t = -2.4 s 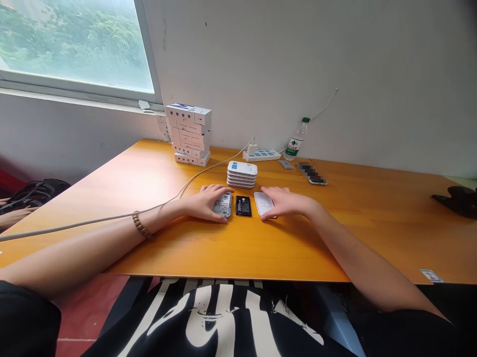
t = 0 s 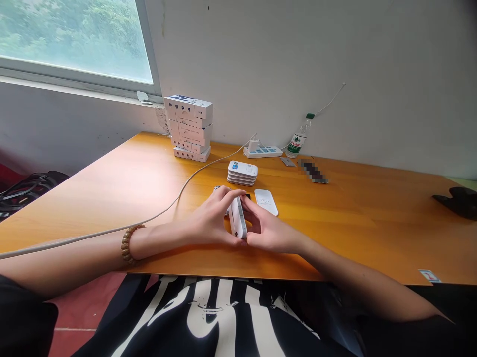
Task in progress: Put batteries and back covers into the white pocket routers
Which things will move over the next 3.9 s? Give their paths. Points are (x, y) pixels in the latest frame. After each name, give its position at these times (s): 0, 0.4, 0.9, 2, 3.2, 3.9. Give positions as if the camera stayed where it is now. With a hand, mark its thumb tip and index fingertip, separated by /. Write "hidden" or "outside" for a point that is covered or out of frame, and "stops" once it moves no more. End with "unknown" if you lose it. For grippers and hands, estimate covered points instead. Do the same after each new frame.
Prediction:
white pocket router: (238, 217) (237, 217) (242, 221) (240, 237) (243, 244) (243, 244)
white back cover: hidden hidden (248, 222) (267, 197) (265, 202) (265, 202)
left hand: (240, 241)/(248, 195) (240, 242)/(248, 193) (242, 247)/(250, 195) (238, 264)/(252, 222) (239, 276)/(258, 237) (237, 275)/(259, 233)
right hand: (242, 239)/(229, 192) (241, 238)/(229, 192) (241, 208)/(232, 193) (268, 189)/(263, 185) (260, 199)/(258, 187) (265, 219)/(254, 186)

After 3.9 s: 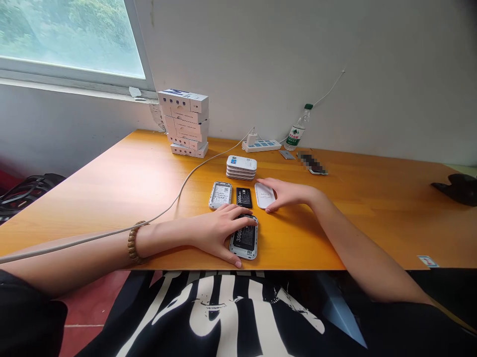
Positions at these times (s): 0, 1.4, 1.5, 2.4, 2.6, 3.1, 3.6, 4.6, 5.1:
white pocket router: (244, 238) (248, 235) (247, 235) (227, 194) (227, 194) (224, 193) (225, 192) (220, 188) (220, 183)
black battery: (244, 236) (246, 230) (246, 230) (252, 184) (246, 191) stops
left hand: (240, 268)/(260, 227) (245, 264)/(256, 197) (245, 265)/(255, 198) (221, 209)/(232, 171) (220, 211)/(232, 175) (219, 212)/(230, 176) (220, 211)/(230, 177) (220, 206)/(228, 174) (228, 192)/(227, 162)
right hand: (266, 213)/(254, 180) (242, 214)/(237, 217) (242, 213)/(235, 216) (251, 178)/(250, 173) (248, 185)/(243, 181) (240, 211)/(236, 187) (240, 207)/(238, 184) (252, 174)/(248, 164) (246, 169)/(245, 161)

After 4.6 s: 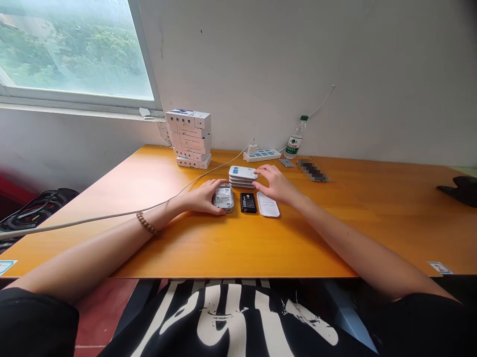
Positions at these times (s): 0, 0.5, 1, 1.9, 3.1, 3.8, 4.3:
white pocket router: (243, 173) (243, 172) (238, 203) (242, 217) (245, 221) (243, 223) (244, 240)
white back cover: hidden hidden hidden hidden (250, 221) (264, 199) (269, 199)
left hand: (224, 214)/(230, 183) (230, 201)/(229, 172) (249, 224)/(245, 186) (243, 237)/(246, 207) (246, 251)/(250, 213) (245, 252)/(255, 210) (242, 267)/(249, 234)
right hand: (253, 182)/(249, 173) (247, 178)/(246, 170) (240, 206)/(245, 211) (245, 236)/(239, 190) (245, 215)/(235, 208) (266, 196)/(252, 183) (265, 187)/(269, 184)

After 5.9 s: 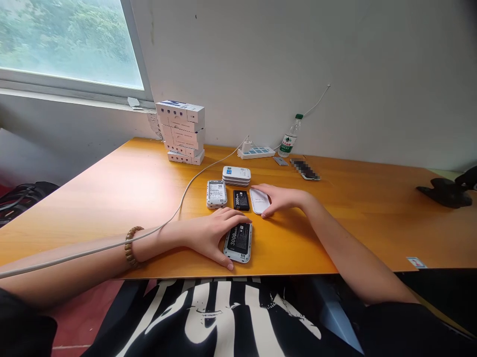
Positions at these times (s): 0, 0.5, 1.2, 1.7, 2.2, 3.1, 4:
white pocket router: (238, 241) (243, 238) (245, 238) (244, 227) (220, 185) (219, 189) (218, 189)
black battery: (239, 238) (242, 235) (245, 235) (247, 222) (245, 194) (241, 200) (242, 199)
left hand: (232, 272)/(253, 223) (240, 273)/(250, 203) (242, 270)/(249, 199) (243, 252)/(242, 187) (221, 202)/(219, 161) (216, 207)/(222, 173) (215, 207)/(222, 174)
right hand: (262, 218)/(248, 187) (246, 223)/(244, 222) (234, 221)/(247, 223) (244, 219)/(244, 205) (245, 183)/(246, 181) (239, 215)/(233, 190) (239, 210)/(234, 189)

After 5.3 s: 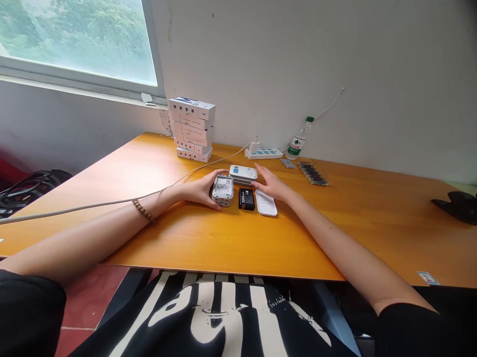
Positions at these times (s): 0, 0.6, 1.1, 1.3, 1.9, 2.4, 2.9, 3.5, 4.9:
white pocket router: (243, 173) (249, 164) (236, 193) (236, 194) (236, 198) (236, 201) stops
left hand: (220, 210)/(230, 171) (224, 198)/(226, 161) (243, 226)/(245, 180) (242, 220)/(243, 180) (240, 230)/(247, 188) (238, 225)/(244, 192) (238, 227)/(244, 197) (240, 230)/(240, 195) (244, 226)/(244, 195)
right hand: (251, 182)/(252, 163) (249, 171)/(250, 162) (233, 198)/(232, 199) (239, 214)/(234, 181) (239, 219)/(238, 170) (239, 224)/(237, 174) (236, 224)/(240, 177) (237, 227)/(234, 177) (240, 194)/(232, 178)

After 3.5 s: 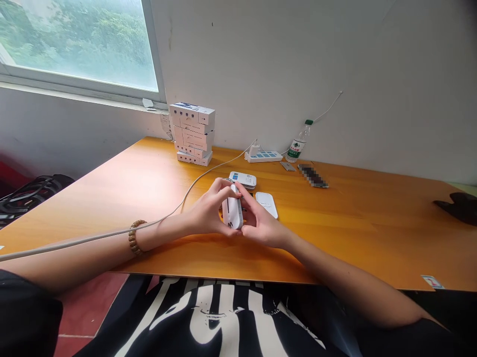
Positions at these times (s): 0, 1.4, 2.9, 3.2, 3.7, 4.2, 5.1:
white pocket router: (233, 207) (237, 208) (234, 212) (235, 240) (237, 249) (242, 249) (241, 245)
white back cover: hidden (244, 209) (248, 206) (272, 186) (271, 201) (270, 205) (266, 204)
left hand: (240, 234)/(239, 199) (244, 231)/(244, 199) (241, 241)/(244, 202) (230, 283)/(252, 236) (234, 279)/(245, 242) (234, 280)/(248, 241) (236, 279)/(255, 232)
right hand: (237, 232)/(234, 181) (240, 198)/(232, 183) (245, 204)/(237, 182) (266, 186)/(265, 173) (271, 188)/(268, 186) (264, 193)/(266, 189) (267, 222)/(257, 190)

